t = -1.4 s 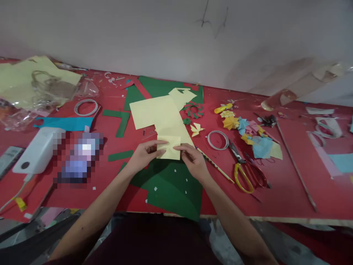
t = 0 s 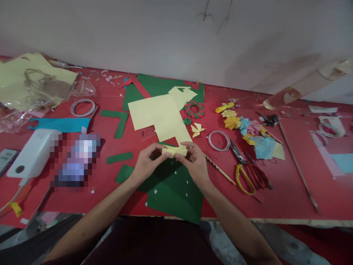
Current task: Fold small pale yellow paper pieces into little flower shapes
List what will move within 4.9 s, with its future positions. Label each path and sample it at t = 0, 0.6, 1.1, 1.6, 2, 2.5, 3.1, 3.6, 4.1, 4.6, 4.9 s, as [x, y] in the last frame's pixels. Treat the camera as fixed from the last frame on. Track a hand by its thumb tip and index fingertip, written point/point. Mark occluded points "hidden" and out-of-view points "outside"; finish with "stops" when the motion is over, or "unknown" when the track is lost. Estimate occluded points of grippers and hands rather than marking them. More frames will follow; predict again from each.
small pale yellow paper square: [174, 151] [173, 151] [173, 151] [174, 153] [178, 150] [181, 149] [178, 150] [178, 150] [179, 147] stops
left hand: [169, 154]/[167, 153] [172, 156]/[169, 144] [171, 153]/[169, 154] [172, 155]/[170, 153] [178, 147]/[177, 149] [178, 142]/[179, 147] [180, 152]/[178, 149] [180, 152]/[178, 149] [178, 150]/[178, 142] [174, 146]/[175, 137] [174, 145]/[173, 139]
right hand: [176, 155]/[180, 144] [176, 153]/[179, 147] [176, 153]/[180, 144] [179, 150]/[178, 150] [185, 146]/[183, 148] [186, 146]/[184, 147] [183, 147]/[182, 149] [183, 147]/[184, 152] [183, 148]/[184, 142] [186, 146]/[187, 136] [185, 146]/[185, 138]

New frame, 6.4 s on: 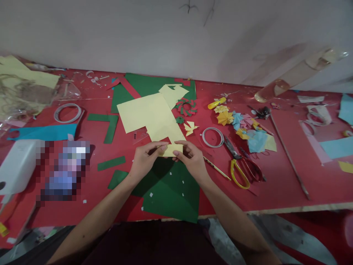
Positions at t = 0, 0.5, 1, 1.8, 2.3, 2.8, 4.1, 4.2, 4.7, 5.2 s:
small pale yellow paper square: [172, 150] [174, 149] [178, 149] [176, 149] [178, 149] [178, 149] [173, 142] [172, 142] [171, 146] [173, 143]
left hand: [166, 146]/[169, 144] [166, 148]/[169, 145] [166, 150]/[168, 144] [167, 148]/[167, 144] [166, 150]/[165, 144] [166, 150]/[165, 144] [166, 148]/[163, 137] [165, 147]/[161, 134] [164, 151]/[165, 135] [164, 154]/[166, 143]
right hand: [173, 150]/[175, 143] [168, 157]/[169, 149] [168, 155]/[167, 158] [185, 145]/[175, 155] [166, 158]/[170, 168] [161, 162]/[165, 169] [187, 144]/[189, 136] [184, 144]/[186, 138] [177, 152]/[178, 150] [178, 150]/[178, 147]

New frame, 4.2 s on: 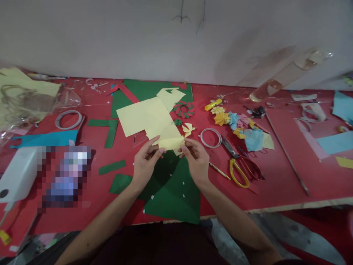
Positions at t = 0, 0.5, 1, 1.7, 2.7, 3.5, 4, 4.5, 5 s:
small pale yellow paper square: [171, 144] [170, 148] [171, 145] [171, 152] [169, 151] [169, 149] [168, 151] stops
left hand: [164, 149]/[160, 137] [163, 153]/[164, 138] [163, 156]/[164, 145] [160, 155]/[168, 155] [161, 158]/[170, 150] [156, 151]/[165, 149] [156, 150]/[164, 148] [158, 154]/[169, 149] [159, 154]/[170, 152]
right hand: [183, 145]/[185, 140] [176, 153]/[177, 151] [177, 152]/[177, 148] [178, 153]/[177, 149] [175, 156]/[172, 151] [179, 151]/[177, 147] [181, 151]/[176, 150] [180, 151]/[176, 150] [177, 152]/[174, 150]

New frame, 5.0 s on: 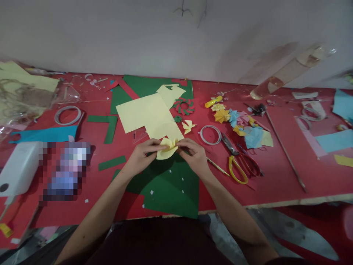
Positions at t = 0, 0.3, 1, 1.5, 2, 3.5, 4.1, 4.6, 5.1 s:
left hand: [159, 150]/[170, 148] [161, 150]/[169, 148] [163, 148]/[166, 145] [167, 151]/[170, 147] [166, 151]/[170, 148] [165, 149]/[164, 139] [164, 150]/[162, 139] [164, 151]/[164, 143] [162, 151]/[168, 149]

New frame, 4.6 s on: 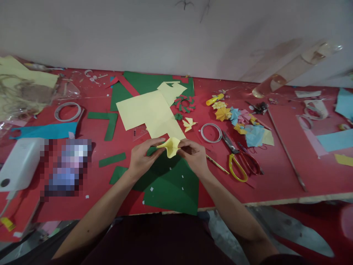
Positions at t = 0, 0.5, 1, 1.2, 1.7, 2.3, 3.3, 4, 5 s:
left hand: [164, 148]/[164, 140] [163, 149]/[168, 146] [163, 151]/[168, 150] [163, 150]/[169, 151] [164, 153]/[171, 149] [167, 147]/[164, 139] [163, 148]/[168, 147] [163, 149]/[169, 150] [160, 149]/[167, 148]

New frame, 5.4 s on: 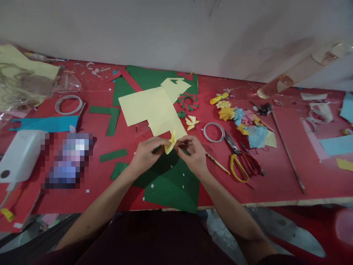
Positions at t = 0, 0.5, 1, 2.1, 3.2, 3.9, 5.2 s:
small pale yellow paper square: [171, 143] [169, 141] [170, 142] [169, 143] [176, 139] [181, 139] [178, 138]
left hand: [164, 146]/[171, 146] [168, 147]/[170, 148] [168, 147]/[170, 148] [163, 145]/[169, 148] [168, 142]/[166, 137] [169, 144]/[168, 145] [164, 148]/[169, 147]
right hand: [175, 148]/[180, 142] [174, 149]/[180, 142] [175, 148]/[181, 141] [177, 148]/[181, 140] [180, 145]/[189, 136] [183, 146]/[192, 135] [180, 144]/[187, 135]

